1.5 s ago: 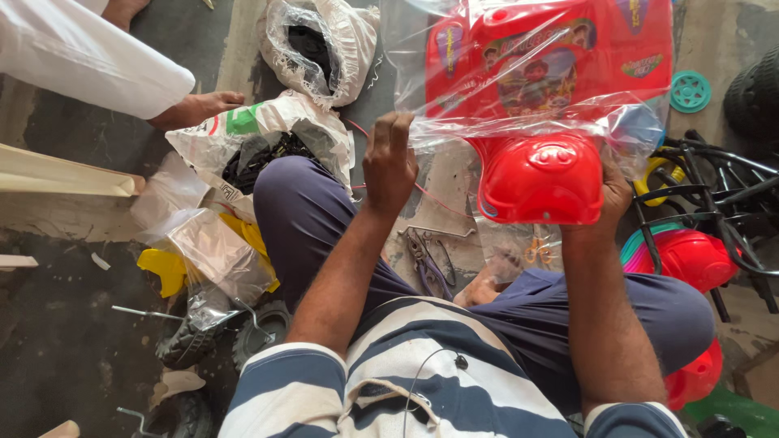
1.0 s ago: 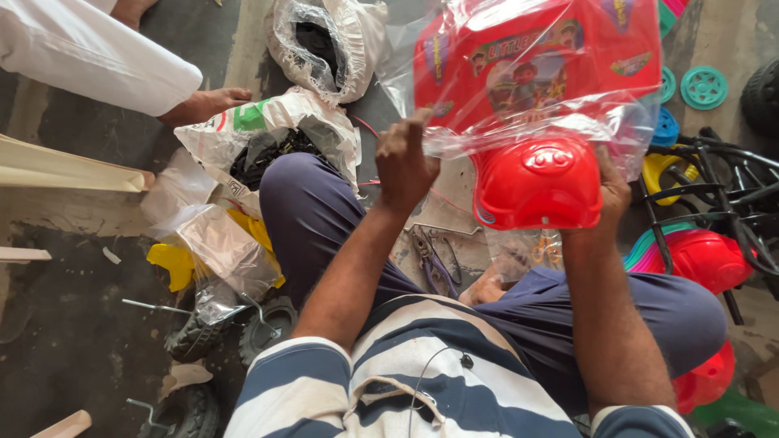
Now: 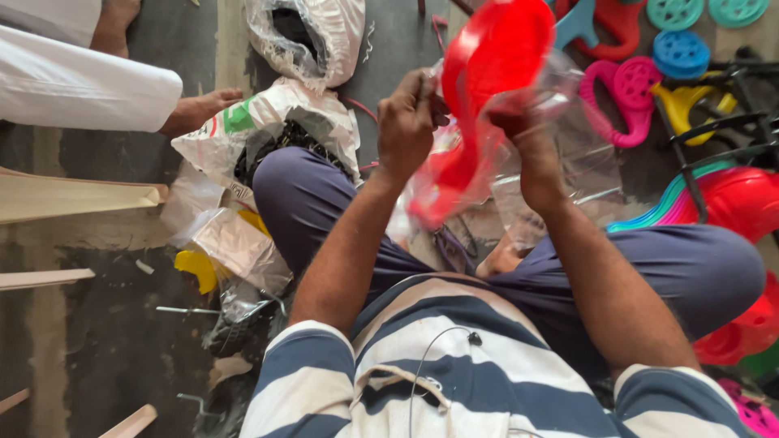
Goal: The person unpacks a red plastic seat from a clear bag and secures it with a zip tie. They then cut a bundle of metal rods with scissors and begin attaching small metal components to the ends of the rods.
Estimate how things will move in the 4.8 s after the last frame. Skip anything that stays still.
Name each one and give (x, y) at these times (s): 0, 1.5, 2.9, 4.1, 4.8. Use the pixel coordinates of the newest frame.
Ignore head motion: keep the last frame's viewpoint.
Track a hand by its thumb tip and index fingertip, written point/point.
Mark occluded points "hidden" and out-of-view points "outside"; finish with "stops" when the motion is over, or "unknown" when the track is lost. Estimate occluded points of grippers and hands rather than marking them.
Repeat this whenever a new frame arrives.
red plastic seat: (484, 97) (468, 136) (456, 173) (394, 196) (420, 188)
large clear plastic bag: (493, 128) (489, 147) (467, 172) (408, 187) (419, 183)
left hand: (430, 81)/(439, 86) (400, 105)/(408, 111) (469, 245)/(465, 235) (354, 205)/(348, 204) (380, 256)/(383, 236)
right hand: (521, 131)/(503, 110) (541, 160)/(541, 156) (521, 186)/(514, 178) (387, 252)/(395, 216) (389, 272)/(383, 259)

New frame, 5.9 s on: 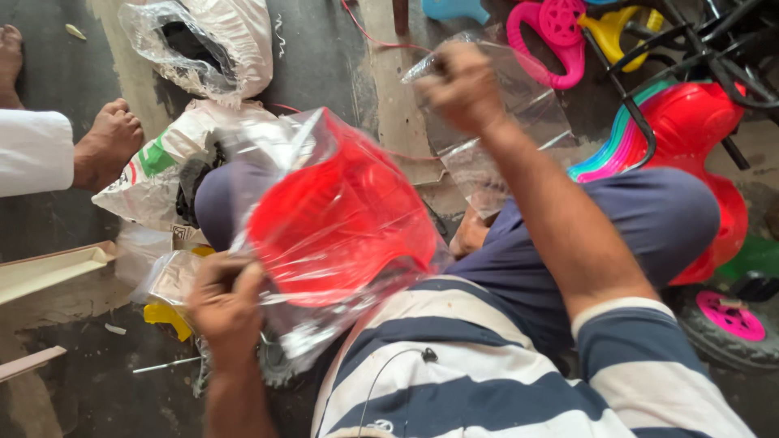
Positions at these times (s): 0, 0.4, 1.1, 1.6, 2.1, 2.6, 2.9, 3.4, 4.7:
red plastic seat: (341, 219) (246, 226) (280, 201) (261, 164) (268, 169) (274, 169) (301, 180) (315, 196) (426, 140)
large clear plastic bag: (331, 231) (239, 239) (280, 205) (264, 166) (270, 169) (275, 172) (306, 177) (310, 190) (422, 151)
small clear plastic bag: (505, 128) (464, 102) (414, 17) (243, 230) (147, 264) (211, 279) (209, 323) (328, 267) (403, 133)
left hand: (255, 267)/(249, 268) (118, 347)/(104, 344) (182, 336)/(174, 340) (219, 330)/(215, 338) (222, 335)/(216, 338) (233, 337)/(225, 338) (240, 338)/(235, 336) (218, 336)/(211, 340) (349, 177)/(331, 166)
right hand: (426, 78)/(441, 67) (519, 111)/(560, 90) (466, 17)/(461, 8) (333, 244)/(308, 241) (295, 256)/(290, 261) (300, 260)/(297, 257) (297, 306)/(281, 304) (363, 245)/(353, 248) (440, 163)/(443, 156)

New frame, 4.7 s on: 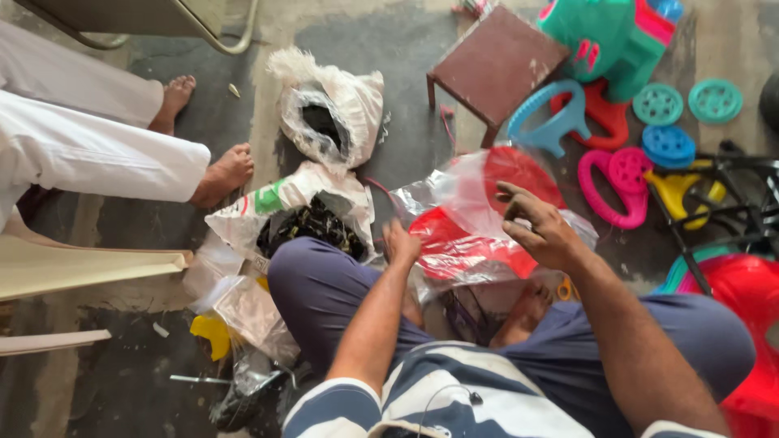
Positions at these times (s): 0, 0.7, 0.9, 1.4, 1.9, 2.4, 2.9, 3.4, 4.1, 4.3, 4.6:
red plastic seat: (487, 219) (483, 198) stops
large clear plastic bag: (481, 229) (478, 202) stops
small clear plastic bag: (477, 195) (512, 209) (500, 214) (498, 214) (494, 222) (494, 218) (490, 220) (489, 222) (476, 202) (468, 186) (316, 175)
left hand: (413, 234)/(400, 222) (448, 210)/(447, 186) (426, 175)/(419, 153) (455, 215)/(431, 193) (463, 225)/(433, 197) (468, 227)/(434, 199) (452, 232)/(429, 207) (434, 226)/(423, 211) (425, 189)/(422, 186) (425, 169)/(415, 175) (261, 146)/(259, 161)
right hand: (504, 226)/(508, 221) (576, 194)/(574, 192) (581, 209)/(585, 208) (551, 225)/(556, 220) (510, 279)/(510, 277) (485, 275)/(487, 272) (488, 278)/(490, 287) (491, 283)/(497, 291) (486, 287)/(495, 286) (488, 282)/(497, 277) (496, 263)/(505, 257)

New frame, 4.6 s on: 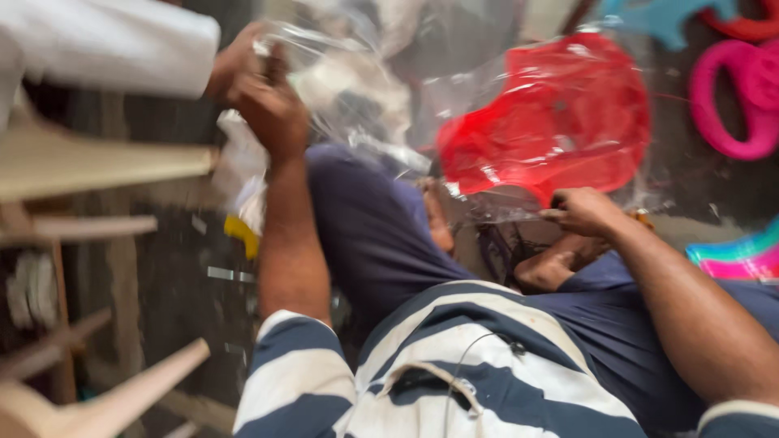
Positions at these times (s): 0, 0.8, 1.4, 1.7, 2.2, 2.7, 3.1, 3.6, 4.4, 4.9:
red plastic seat: (554, 119) (554, 119) (554, 119) (539, 127) (535, 131) (544, 159) (527, 166) (493, 172) (472, 179) (495, 167)
large clear plastic bag: (545, 124) (545, 124) (545, 124) (533, 130) (519, 129) (542, 165) (527, 176) (498, 167) (472, 170) (516, 156)
small clear plastic bag: (347, 97) (247, 208) (241, 245) stops
left hand: (279, 55)/(279, 71) (292, 256)/(278, 258) (284, 213)/(285, 208) (407, 136)/(413, 127) (459, 145)/(441, 136) (483, 194)/(484, 187) (477, 207)/(478, 194) (468, 206)/(462, 203) (467, 227)/(477, 214) (504, 260)/(513, 243)
right hand: (545, 216)/(556, 208) (515, 201)/(507, 175) (453, 193)/(444, 170) (463, 193)/(463, 188) (506, 207)/(499, 194) (494, 205)/(503, 197) (501, 213)/(499, 200) (486, 220)/(492, 200) (484, 228)/(487, 217) (528, 236)/(522, 221)

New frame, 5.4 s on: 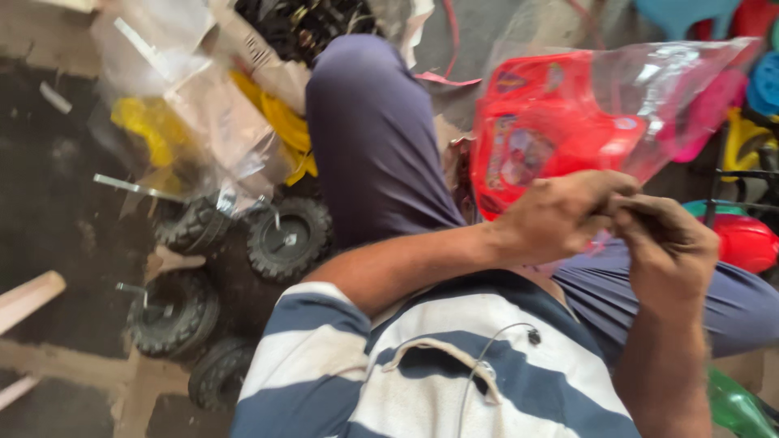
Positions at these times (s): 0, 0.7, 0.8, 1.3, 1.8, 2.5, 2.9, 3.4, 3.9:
red plastic seat: (548, 140) (497, 155) (479, 152) (480, 146) (522, 144) (529, 152) (513, 155) (460, 137) (494, 140)
large clear plastic bag: (590, 134) (507, 140) (481, 135) (471, 135) (504, 131) (512, 137) (499, 142) (458, 129) (482, 124)
left hand: (614, 222)/(637, 181) (458, 188)/(464, 171) (441, 180)/(438, 169) (412, 170)/(390, 178) (392, 184)/(375, 187) (376, 190)/(367, 194) (360, 177)/(356, 185) (432, 191)/(423, 198) (387, 181)/(388, 182)
right hand: (621, 213)/(622, 206) (504, 187)/(512, 178) (476, 186)/(488, 169) (433, 189)/(439, 164) (400, 202)/(398, 160) (398, 205)/(400, 165) (412, 208)/(419, 177) (430, 208)/(451, 188) (402, 215)/(400, 150)

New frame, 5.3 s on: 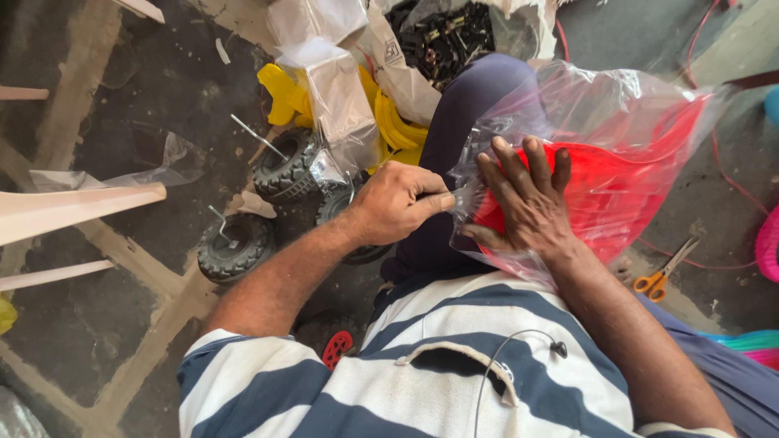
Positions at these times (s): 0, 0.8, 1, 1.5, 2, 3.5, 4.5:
red plastic seat: (590, 183) (537, 194) (560, 201) (598, 182) (597, 185) (591, 178) (583, 179)
large clear plastic bag: (578, 164) (541, 186) (569, 196) (602, 176) (601, 179) (595, 173) (591, 171)
left hand: (450, 202)/(444, 202) (467, 197)/(452, 192) (523, 204)/(505, 209) (587, 205)/(606, 195) (595, 208)/(597, 208) (563, 211)/(569, 205) (558, 186)/(545, 180)
right hand: (463, 232)/(488, 158) (522, 196)/(524, 187) (572, 197)/(573, 189) (609, 212)/(612, 201) (600, 223)/(609, 210) (570, 197)/(580, 191) (550, 225)/(594, 193)

